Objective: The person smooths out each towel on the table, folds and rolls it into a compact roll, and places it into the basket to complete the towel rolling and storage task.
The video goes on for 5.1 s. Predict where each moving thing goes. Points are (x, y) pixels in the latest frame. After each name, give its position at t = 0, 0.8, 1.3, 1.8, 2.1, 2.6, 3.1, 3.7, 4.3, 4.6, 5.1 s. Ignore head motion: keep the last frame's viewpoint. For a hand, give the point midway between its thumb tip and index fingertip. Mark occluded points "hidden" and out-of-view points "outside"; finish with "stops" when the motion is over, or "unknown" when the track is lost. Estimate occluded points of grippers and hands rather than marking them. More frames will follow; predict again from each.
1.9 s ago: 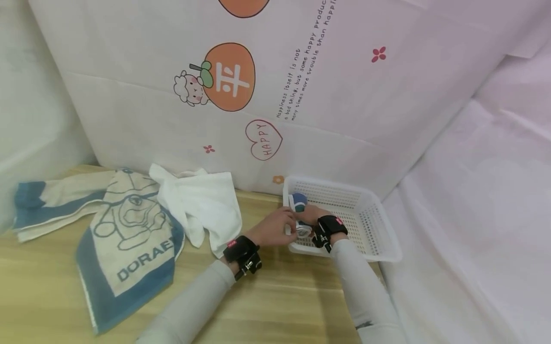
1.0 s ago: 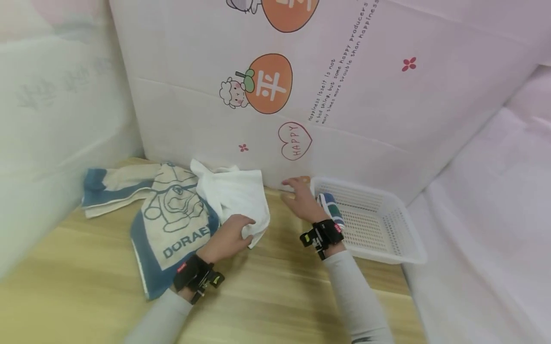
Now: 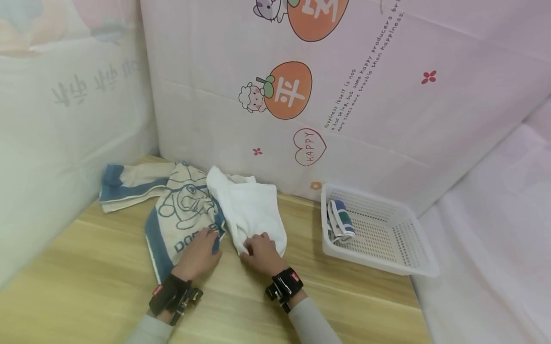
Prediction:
white towel: (252, 210) (269, 246) (278, 250) (286, 245) (283, 224) (264, 250) (259, 249) (267, 200) (256, 201) (227, 249) (224, 256)
blue and cream Doraemon towel: (176, 206) (183, 185) (188, 176) stops
left hand: (224, 241) (223, 205) (242, 216) (249, 200) (241, 174) (267, 236) (221, 231) (187, 168) (143, 163) (136, 263) (147, 237)
right hand: (250, 255) (290, 303) (304, 295) (343, 260) (380, 240) (308, 262) (316, 261) (356, 190) (371, 214) (318, 294) (317, 303)

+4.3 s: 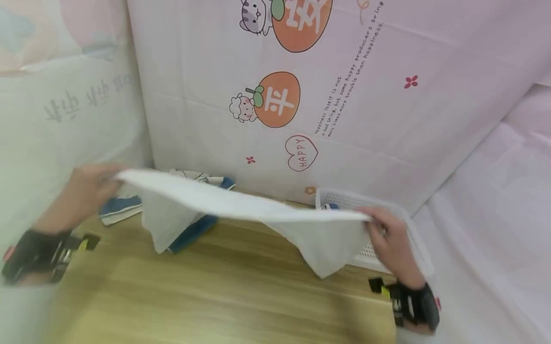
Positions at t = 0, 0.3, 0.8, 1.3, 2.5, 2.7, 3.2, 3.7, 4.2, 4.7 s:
white towel: (250, 208) (224, 258) (221, 265) (218, 263) (215, 267) (216, 266) (218, 269) (215, 267) (217, 267) (213, 270)
left hand: (135, 176) (131, 277) (142, 250) (178, 213) (155, 217) (135, 197) (144, 193) (150, 204) (150, 203) (163, 210)
right hand: (363, 215) (316, 298) (316, 307) (311, 261) (310, 267) (325, 242) (320, 224) (302, 251) (297, 243) (294, 288)

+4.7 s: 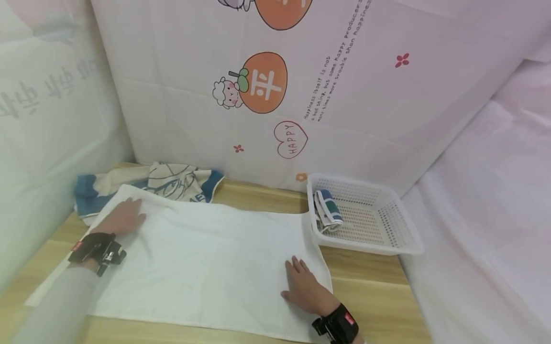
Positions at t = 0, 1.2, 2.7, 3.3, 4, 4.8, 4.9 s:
white towel: (205, 265) (203, 266) (203, 264) (203, 261) (205, 254) (202, 239) (201, 242)
left hand: (149, 207) (135, 205) (133, 185) (131, 187) (121, 174) (105, 187) (103, 201)
right hand: (289, 277) (289, 276) (292, 219) (297, 214) (314, 197) (313, 199) (311, 207)

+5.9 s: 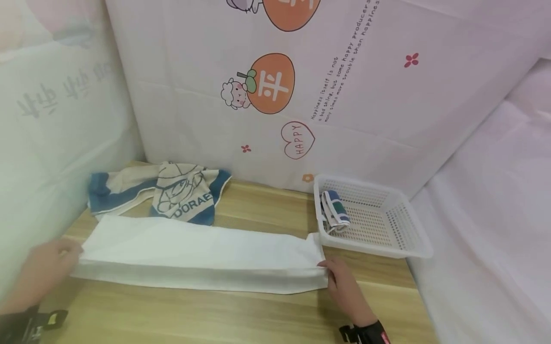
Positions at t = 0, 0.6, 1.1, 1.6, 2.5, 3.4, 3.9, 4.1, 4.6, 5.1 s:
white towel: (202, 254) (208, 258) (201, 266) (204, 263) (199, 259) (202, 259) stops
left hand: (84, 252) (129, 238) unknown
right hand: (327, 271) (325, 259) (316, 283) (324, 256) (330, 266) (330, 276) (331, 280) (330, 283) (327, 263) (326, 258)

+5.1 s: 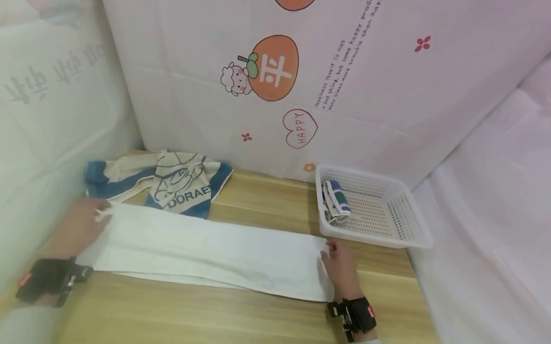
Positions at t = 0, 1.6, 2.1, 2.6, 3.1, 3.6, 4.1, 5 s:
white towel: (205, 251) (198, 251) (197, 252) (196, 252) (203, 254) (223, 256) (242, 262) (249, 254)
right hand: (327, 249) (301, 281) (307, 282) (327, 275) (323, 270) (268, 241) (260, 241) (284, 239)

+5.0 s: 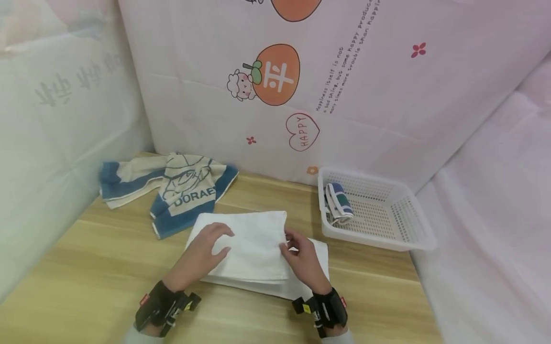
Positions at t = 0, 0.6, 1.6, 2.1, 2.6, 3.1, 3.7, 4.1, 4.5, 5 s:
white towel: (251, 250) (274, 263) (286, 263) (285, 266) (277, 263) (255, 253) (268, 250) (271, 244) stops
left hand: (237, 243) (241, 259) (235, 266) (251, 266) (239, 257) (224, 269) (256, 297) (255, 291) (256, 288) (263, 288)
right hand: (285, 237) (331, 258) (351, 257) (344, 264) (307, 266) (283, 236) (272, 253) (280, 248) (275, 286) (277, 287)

